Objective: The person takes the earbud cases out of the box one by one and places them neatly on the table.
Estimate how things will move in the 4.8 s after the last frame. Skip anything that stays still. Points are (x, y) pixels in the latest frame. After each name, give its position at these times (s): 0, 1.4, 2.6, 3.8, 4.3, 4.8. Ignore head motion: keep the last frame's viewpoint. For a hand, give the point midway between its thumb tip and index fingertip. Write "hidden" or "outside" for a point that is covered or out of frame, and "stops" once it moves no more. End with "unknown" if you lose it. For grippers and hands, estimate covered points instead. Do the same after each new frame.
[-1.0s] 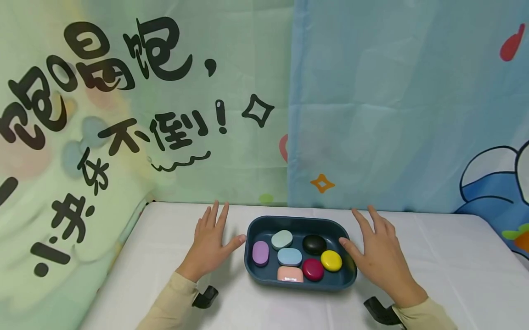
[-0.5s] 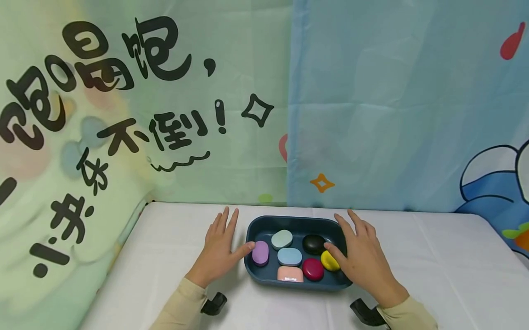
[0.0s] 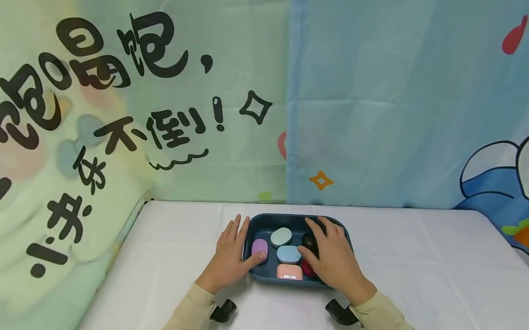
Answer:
light blue earbud case: (288, 254) (285, 253) (291, 250) (318, 240) (333, 236) (352, 236)
right hand: (317, 228) (300, 245) (304, 242) (329, 234) (343, 231) (360, 230)

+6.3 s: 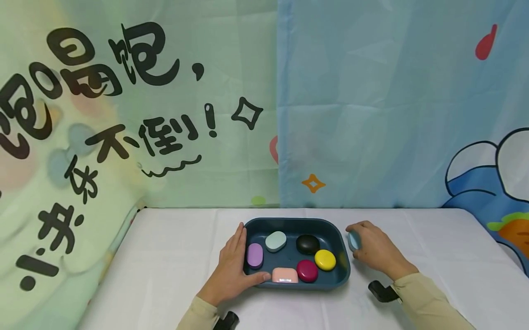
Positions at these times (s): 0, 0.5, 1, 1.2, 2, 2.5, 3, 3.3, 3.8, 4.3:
right hand: (361, 237) (361, 238) (362, 230) (359, 228) (323, 228) (301, 232) (291, 235) (287, 237) (285, 240) (287, 241)

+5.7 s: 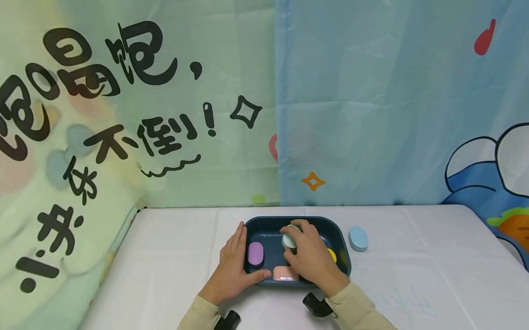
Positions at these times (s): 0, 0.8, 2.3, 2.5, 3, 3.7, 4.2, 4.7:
mint green earbud case: (290, 238) (307, 236) (366, 238) (371, 238) (376, 238) stops
right hand: (300, 235) (316, 234) (370, 233) (375, 234) (380, 235) (381, 236) (381, 231) (373, 222)

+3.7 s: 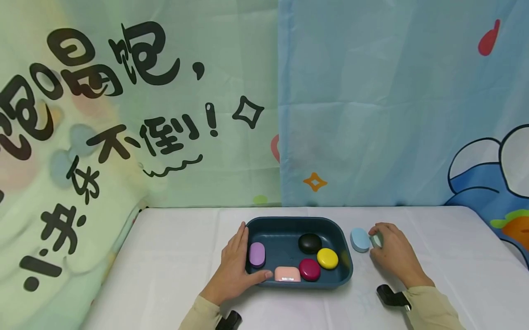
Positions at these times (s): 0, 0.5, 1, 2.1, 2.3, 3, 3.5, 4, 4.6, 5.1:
right hand: (383, 237) (383, 232) (375, 223) (308, 231) (298, 235) (280, 242) (272, 246) (270, 252) (272, 250) (276, 246)

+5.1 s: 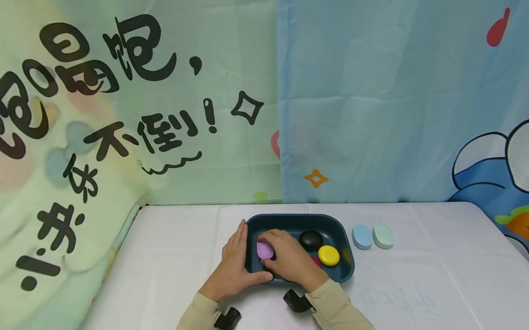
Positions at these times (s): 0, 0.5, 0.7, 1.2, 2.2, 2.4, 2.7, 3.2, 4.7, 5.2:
purple earbud case: (265, 249) (275, 245) (282, 242) (302, 233) (362, 225) (373, 226) (383, 227) (396, 228) (402, 234) (403, 235)
right hand: (277, 244) (286, 240) (293, 238) (312, 228) (368, 219) (378, 220) (386, 221) (399, 223) (406, 227) (395, 222)

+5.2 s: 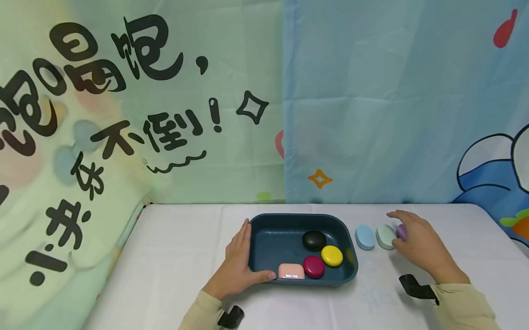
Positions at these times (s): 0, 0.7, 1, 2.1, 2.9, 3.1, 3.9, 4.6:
right hand: (399, 223) (373, 217) (361, 216) (323, 228) (320, 235) (319, 234) (321, 232) (332, 229)

